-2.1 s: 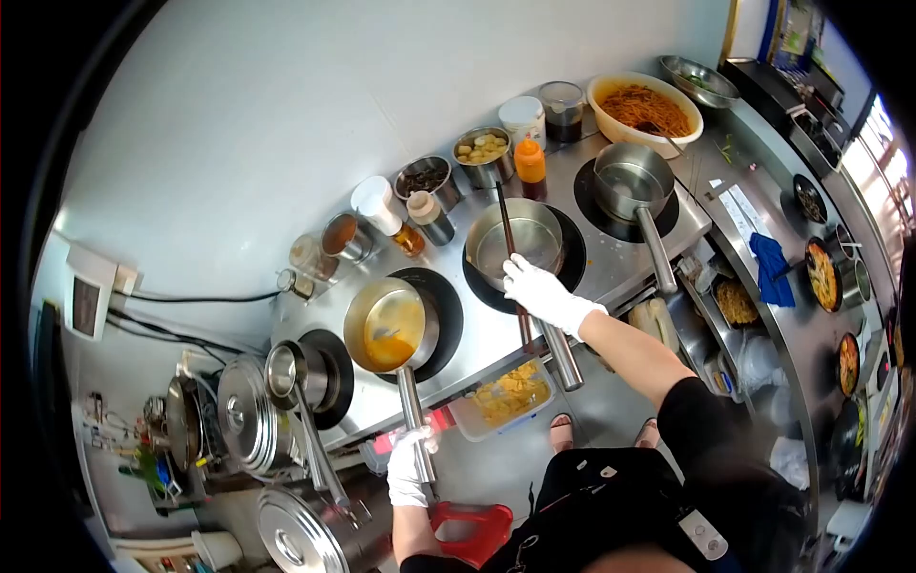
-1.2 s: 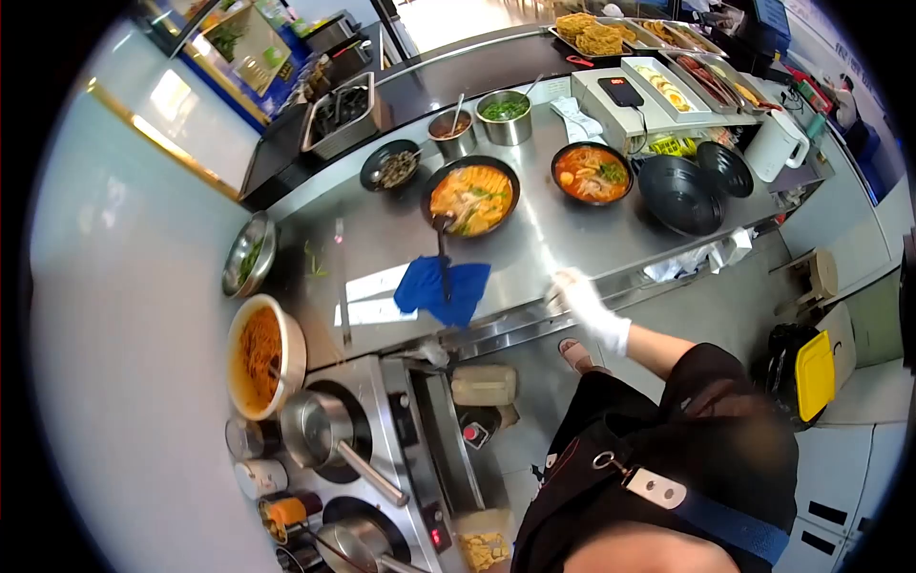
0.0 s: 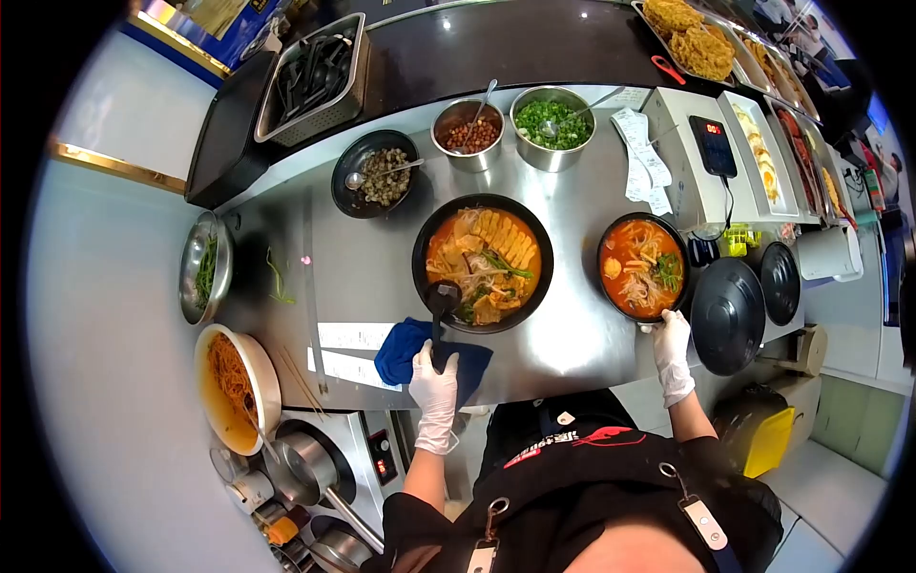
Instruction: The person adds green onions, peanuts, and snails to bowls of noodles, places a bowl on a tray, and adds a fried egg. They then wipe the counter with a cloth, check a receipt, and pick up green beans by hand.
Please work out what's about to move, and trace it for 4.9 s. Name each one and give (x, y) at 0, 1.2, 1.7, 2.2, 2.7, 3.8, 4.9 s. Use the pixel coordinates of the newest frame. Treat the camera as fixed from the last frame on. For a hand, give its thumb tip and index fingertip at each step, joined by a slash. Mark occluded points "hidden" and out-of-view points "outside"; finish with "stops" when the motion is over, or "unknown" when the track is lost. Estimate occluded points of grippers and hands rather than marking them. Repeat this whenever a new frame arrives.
steel pot of chopped green onions: (552, 126) (567, 134) (594, 165) (600, 177) (590, 169) (535, 162) (567, 144)
metal green onion spoon: (575, 115) (593, 156) (626, 176) (684, 245) (607, 202) hidden (583, 124)
left hand: (455, 355)/(425, 342) (548, 158)/(530, 130) (566, 190)/(550, 153) (569, 201)/(559, 163) (552, 189)/(544, 148) (493, 169)/(496, 135) (456, 149)/(447, 147)
right hand: (665, 310)/(661, 306) (611, 152)/(606, 148) (658, 166)/(649, 171) (712, 255)/(707, 250) (629, 215)/(625, 206) (575, 241)/(567, 240) (473, 88)/(475, 94)

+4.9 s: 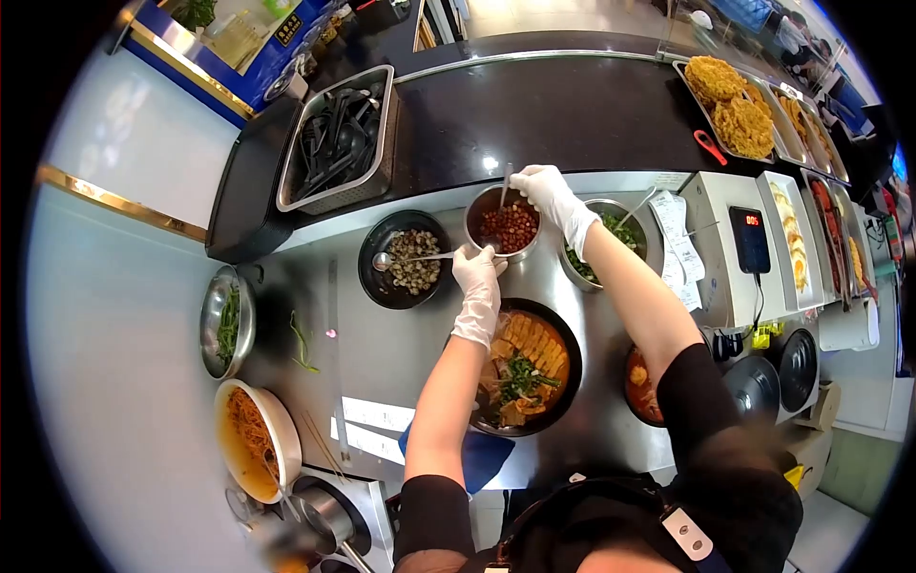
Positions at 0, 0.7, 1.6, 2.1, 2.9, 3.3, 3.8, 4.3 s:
steel pot of peanuts: (502, 221) (512, 234) (501, 286) (477, 278) (539, 289) (542, 287) (542, 273) (505, 243)
metal peanut spoon: (502, 198) (528, 232) (553, 296) (534, 372) (578, 295) (602, 298) (700, 380) (601, 256)
left hand: (491, 247)/(481, 241) (485, 262)/(473, 222) (464, 317)/(457, 270) (445, 312)/(435, 268) (502, 317)/(501, 270) (508, 310)/(509, 263) (510, 298)/(509, 252) (486, 275)/(467, 239)
right hand: (511, 179)/(513, 185) (556, 224)/(554, 223) (598, 284)/(589, 289) (572, 406)/(560, 400) (617, 301)/(608, 304) (658, 313)/(648, 313) (733, 411)/(728, 406) (666, 290)/(656, 279)

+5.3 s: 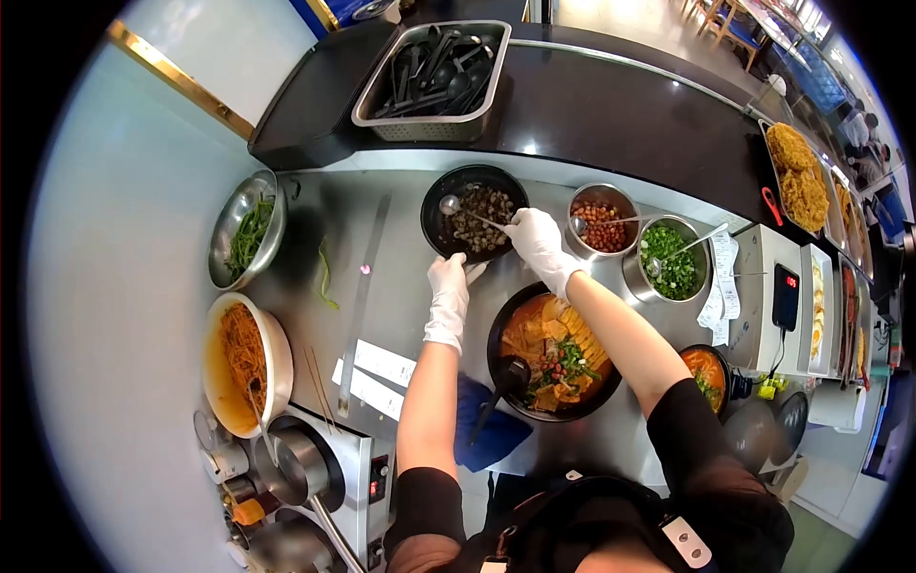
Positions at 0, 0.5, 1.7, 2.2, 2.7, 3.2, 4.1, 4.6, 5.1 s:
black bowl of snails: (474, 213) (472, 244) (492, 260) (483, 259) (517, 275) (523, 271) (536, 258) (517, 247) (501, 232)
metal snail spoon: (474, 215) (510, 242) (552, 292) (576, 338) (550, 301) (565, 297) (739, 398) (694, 344) (539, 245)
left hand: (465, 254)/(463, 250) (442, 282)/(445, 283) (464, 304)/(464, 299) (456, 303)/(458, 289) (475, 316)/(481, 309) (484, 309)/(486, 307) (486, 292)/(489, 277) (470, 288)/(469, 280) (472, 276)/(467, 265)
right hand: (506, 232)/(517, 225) (556, 259)/(549, 250) (610, 287)/(597, 291) (619, 388)/(610, 373) (585, 336)/(579, 323) (604, 296)/(592, 298) (763, 425)/(757, 421) (717, 392)/(720, 376) (600, 298)/(605, 285)

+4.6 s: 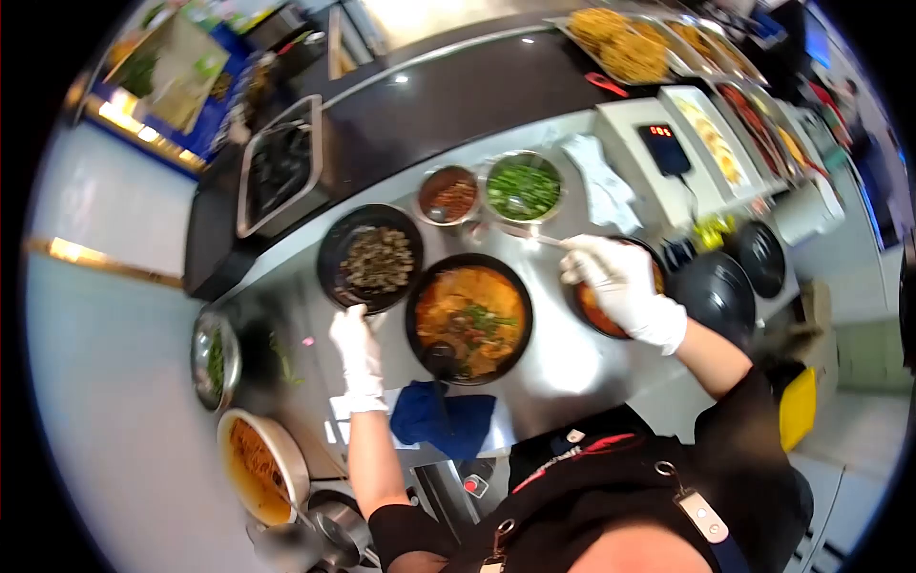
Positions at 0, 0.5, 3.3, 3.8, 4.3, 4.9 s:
metal snail spoon: (537, 238) (380, 254) (379, 245) stops
right hand: (574, 262)/(566, 247) (432, 255)/(436, 243) unknown

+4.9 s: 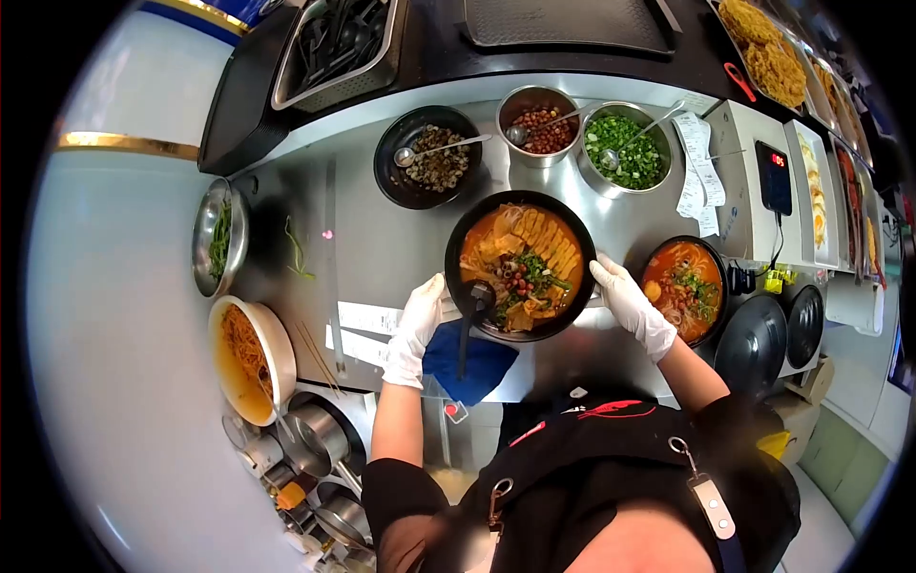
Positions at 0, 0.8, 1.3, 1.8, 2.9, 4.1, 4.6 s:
large black bowl of noodle soup: (520, 265) (521, 267) (521, 267) (527, 266) outside stops
black plastic ladle: (471, 312) (492, 309) outside stops
left hand: (439, 275)/(456, 271) (500, 326)/(507, 324) (454, 307)/(459, 304) (457, 280)/(464, 262) outside (347, 222)/(339, 203) (440, 474)/(438, 464)
right hand: (592, 263)/(580, 255) (582, 282)/(570, 281) (583, 270)/(571, 269) (606, 256)/(583, 262) outside (819, 120)/(793, 114) (552, 344)/(534, 329)

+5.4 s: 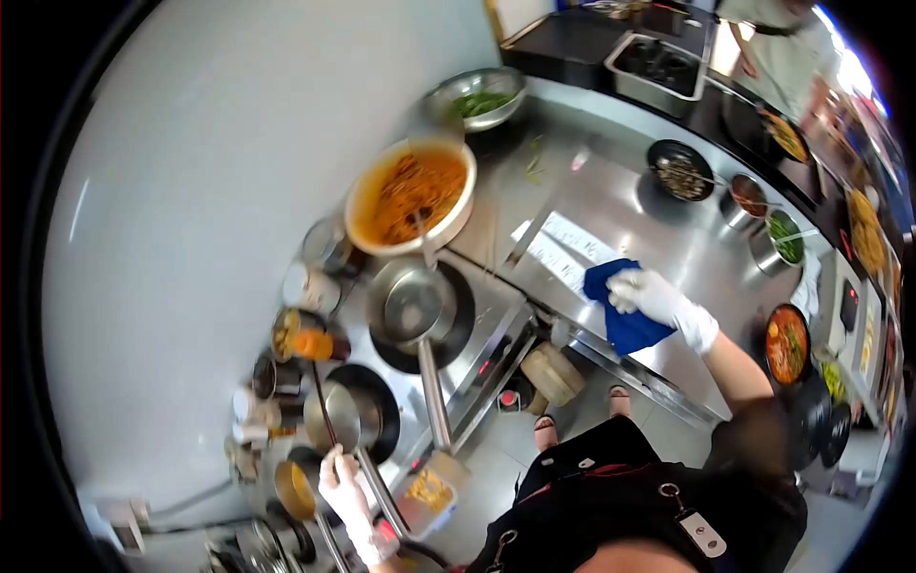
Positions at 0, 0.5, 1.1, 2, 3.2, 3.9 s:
blue cloth: (627, 305) (651, 292) (649, 295) (619, 294) (533, 266) (670, 239)
left hand: (341, 457)/(342, 448) (460, 334)/(466, 332) (640, 304)/(635, 278) (571, 341)/(565, 330) (539, 354)/(540, 350) (559, 326)/(563, 322)
right hand: (614, 287)/(612, 297) (637, 197)/(626, 201) (659, 312)/(665, 298) (617, 314)/(615, 277) (531, 293)/(528, 267) (665, 257)/(664, 239)

